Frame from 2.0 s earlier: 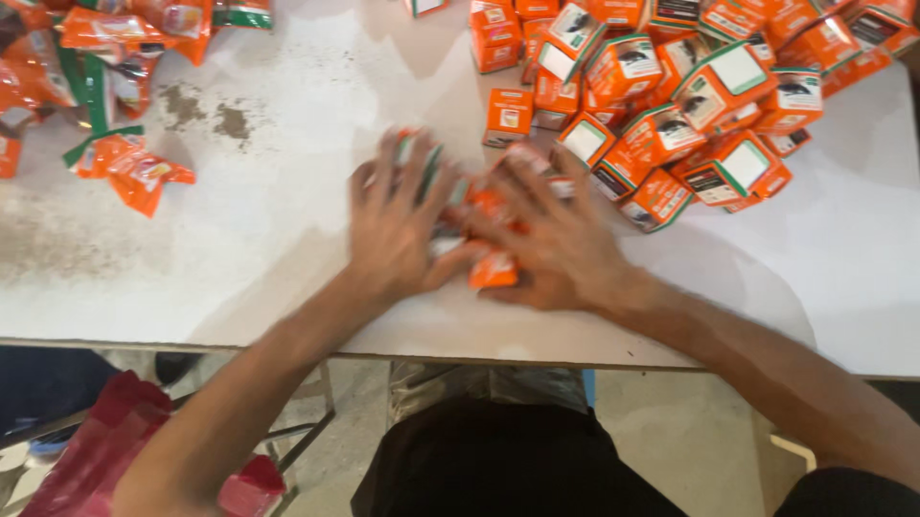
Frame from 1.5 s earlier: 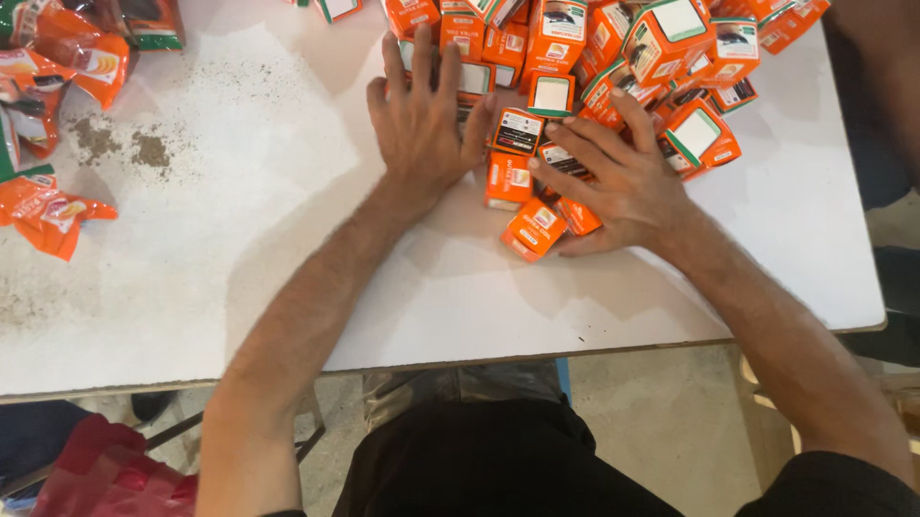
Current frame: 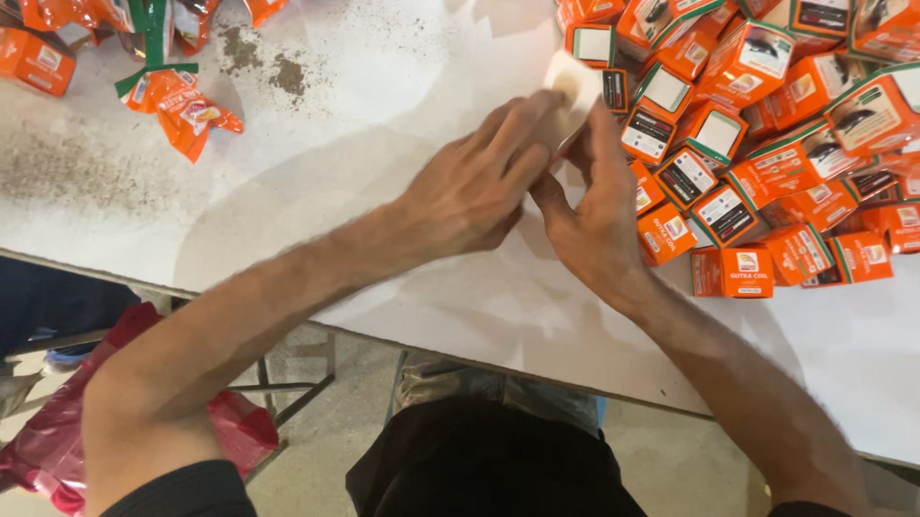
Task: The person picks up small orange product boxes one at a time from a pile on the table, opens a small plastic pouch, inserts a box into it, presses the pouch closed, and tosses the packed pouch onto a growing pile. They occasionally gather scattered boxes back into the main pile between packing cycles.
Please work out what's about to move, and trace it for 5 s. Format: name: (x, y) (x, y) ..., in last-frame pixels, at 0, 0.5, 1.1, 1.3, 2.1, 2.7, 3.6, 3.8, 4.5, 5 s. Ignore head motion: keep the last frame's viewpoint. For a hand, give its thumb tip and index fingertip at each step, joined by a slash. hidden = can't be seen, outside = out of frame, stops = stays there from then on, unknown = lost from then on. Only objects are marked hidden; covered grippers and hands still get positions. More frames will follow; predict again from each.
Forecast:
small orange carton: (569, 98) (511, 170) (518, 182) (512, 178) (497, 172) (506, 184) (685, 7) outside stops
small orange carton: hidden hidden hidden hidden outside outside outside (509, 27) (499, 173) (509, 183)
orange and green plastic pouch: (266, 9) (329, 13) (498, 189) (508, 179) hidden hidden hidden hidden hidden hidden
orange and green plastic pouch: hidden hidden outside outside outside outside outside outside outside (515, 177)
left hand: (515, 181)/(551, 116) (342, 28)/(331, 11) (475, 210)/(499, 193) (488, 203)/(510, 173) (489, 164)/(493, 153) (486, 185)/(504, 153) (471, 27)/outside unknown
right hand: (523, 174)/(563, 99) (504, 206)/(525, 147) (507, 218)/(516, 158) (508, 218)/(526, 151) (513, 215)/(511, 155) (513, 212)/(525, 169) (599, 120)/(648, 54) (553, 162)/(579, 99) (490, 201)/(523, 135) (500, 211)/(518, 148)

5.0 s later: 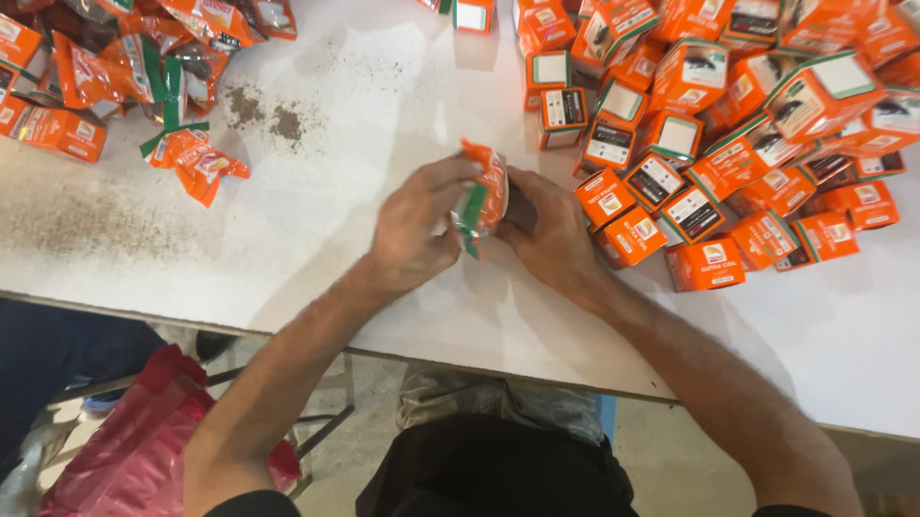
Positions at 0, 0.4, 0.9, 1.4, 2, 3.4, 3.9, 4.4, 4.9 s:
small orange carton: (473, 14) (473, 14) (473, 14) (473, 14) (473, 14) hidden (482, 198) (481, 188) (481, 200)
orange and green plastic pouch: (433, 4) (433, 4) hidden hidden hidden hidden hidden (460, 47) (440, 219)
left hand: (471, 202)/(470, 169) (481, 200)/(483, 177) (479, 170)/(467, 161) (482, 182)/(488, 169) (484, 215)/(485, 193) unknown
right hand: (489, 228)/(498, 169) (491, 227)/(501, 168) (500, 225)/(503, 163) (499, 224)/(500, 191) (497, 224)/(506, 179) (501, 208)/(515, 172) (466, 227)/(499, 129) (479, 219)/(495, 161) (488, 231)/(505, 179)

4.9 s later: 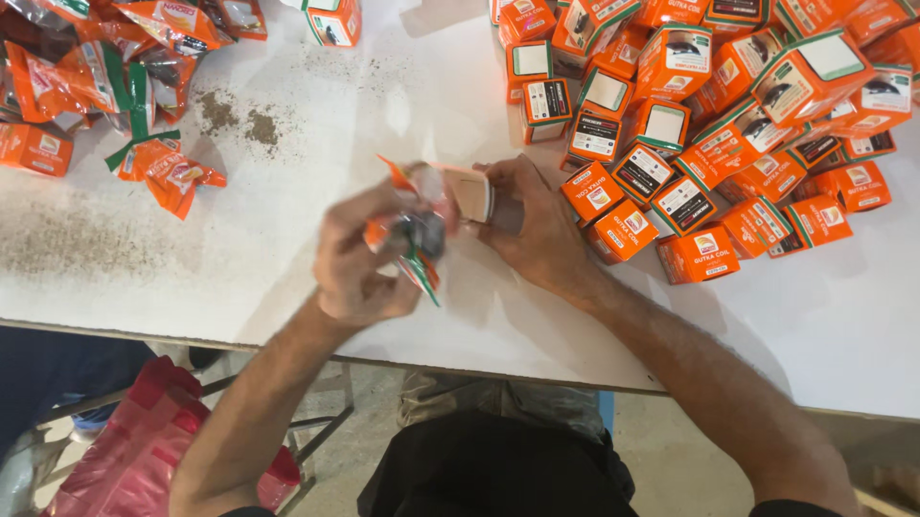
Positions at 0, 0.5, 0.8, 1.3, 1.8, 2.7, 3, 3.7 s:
small orange carton: (467, 197) (463, 184) (463, 185) (464, 181) (468, 188) (473, 183) outside hidden
small orange carton: (332, 20) (332, 20) (332, 20) (332, 20) (332, 20) (332, 20) outside (464, 181)
orange and green plastic pouch: (414, 230) (462, 187) (462, 182) hidden hidden hidden hidden hidden
left hand: (428, 241)/(406, 235) (467, 202)/(465, 184) (465, 185)/(444, 150) (459, 178)/(463, 174) (468, 175)/(476, 165) (452, 210)/(462, 174) (370, 5)/outside (188, 210)/(222, 167)
right hand: (475, 228)/(490, 174) (474, 234)/(488, 158) (478, 225)/(490, 151) (489, 224)/(470, 168) (488, 222)/(484, 191) (502, 204)/(488, 189) (472, 173)/(510, 80) (458, 209)/(480, 154)

